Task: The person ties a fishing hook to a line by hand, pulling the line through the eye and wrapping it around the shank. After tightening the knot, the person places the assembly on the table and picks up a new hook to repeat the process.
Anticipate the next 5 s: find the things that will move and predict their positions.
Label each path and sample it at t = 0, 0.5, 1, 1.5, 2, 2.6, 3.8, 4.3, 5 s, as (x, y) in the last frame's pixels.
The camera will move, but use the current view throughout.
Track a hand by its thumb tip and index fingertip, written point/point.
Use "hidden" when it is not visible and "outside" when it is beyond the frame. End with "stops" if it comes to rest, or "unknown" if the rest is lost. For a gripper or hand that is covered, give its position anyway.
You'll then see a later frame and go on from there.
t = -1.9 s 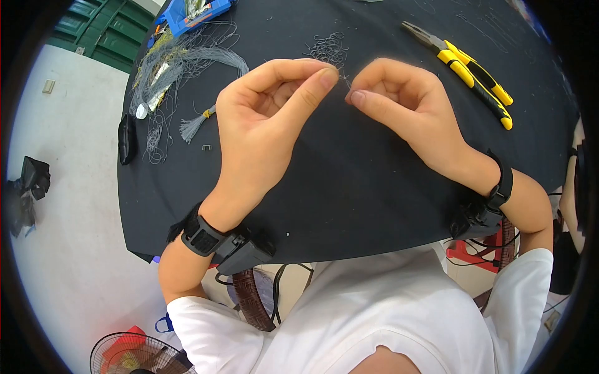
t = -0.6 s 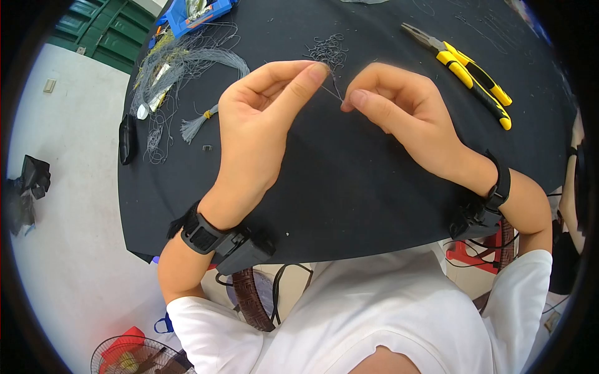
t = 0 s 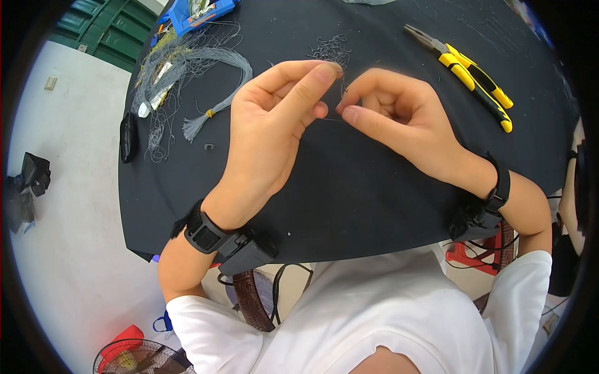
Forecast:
small metal fishing hook: (342, 75) (345, 77) (342, 75) (346, 79) (339, 77) (344, 81) (339, 73) (351, 83) (353, 81)
strand of gray fishing line: (342, 95) (363, 82) (358, 79) (353, 87) (340, 103) (344, 104) (350, 94) (362, 77) (368, 71)
left hand: (320, 71)/(331, 63) (326, 77)/(336, 70) (328, 79)/(335, 71) (328, 81)/(335, 70) (329, 82)/(330, 72) (332, 85)/(336, 78) (328, 75)/(332, 69) (339, 83)/(337, 74) (337, 83)/(338, 71)
right hand: (352, 117)/(350, 114) (381, 87)/(376, 92) (380, 90)/(376, 93) (367, 90)/(368, 93) (353, 129)/(360, 132) (348, 130)/(352, 133) (371, 115)/(371, 113) (388, 83)/(382, 72) (394, 72)/(388, 66)

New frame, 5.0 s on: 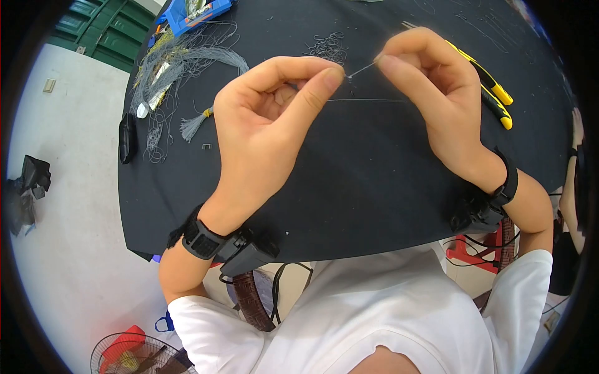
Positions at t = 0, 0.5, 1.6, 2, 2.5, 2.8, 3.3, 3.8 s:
small metal fishing hook: (348, 79) (359, 85) (344, 73) (361, 90) (369, 93) (362, 88) (351, 79) (349, 81)
strand of gray fishing line: (363, 68) (361, 81) (346, 93) (363, 74) (365, 75) (358, 95) (350, 90) (347, 94)
left hand: (332, 81)/(333, 68) (336, 89)/(340, 76) (330, 77)/(328, 68) (342, 91)/(342, 79) (350, 96)/(353, 83) (346, 90)/(352, 79) (335, 78)/(342, 69) (333, 80)/(340, 71)
right hand: (390, 69)/(383, 63) (372, 76)/(371, 80) (363, 116)/(363, 115) (379, 63)/(377, 61) (371, 62)/(373, 62) (366, 79)/(365, 81) (362, 95)/(356, 105) (368, 72)/(361, 77)

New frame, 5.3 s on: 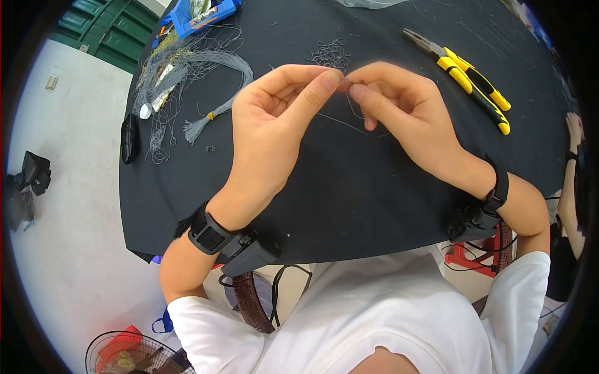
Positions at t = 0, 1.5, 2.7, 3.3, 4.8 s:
small metal fishing hook: (344, 80) (348, 86) (348, 91) (347, 86) (359, 99)
strand of gray fishing line: (352, 107) (341, 124) (356, 89) (360, 91) (365, 82)
left hand: (331, 81)/(338, 72) (332, 83)/(339, 76) (330, 83)/(334, 74) (326, 80)/(330, 72) (343, 94)/(351, 89)
right hand: (356, 95)/(345, 92) (360, 98)/(355, 97) (376, 99)/(376, 103) (383, 100)/(384, 108) (384, 64)/(379, 70)

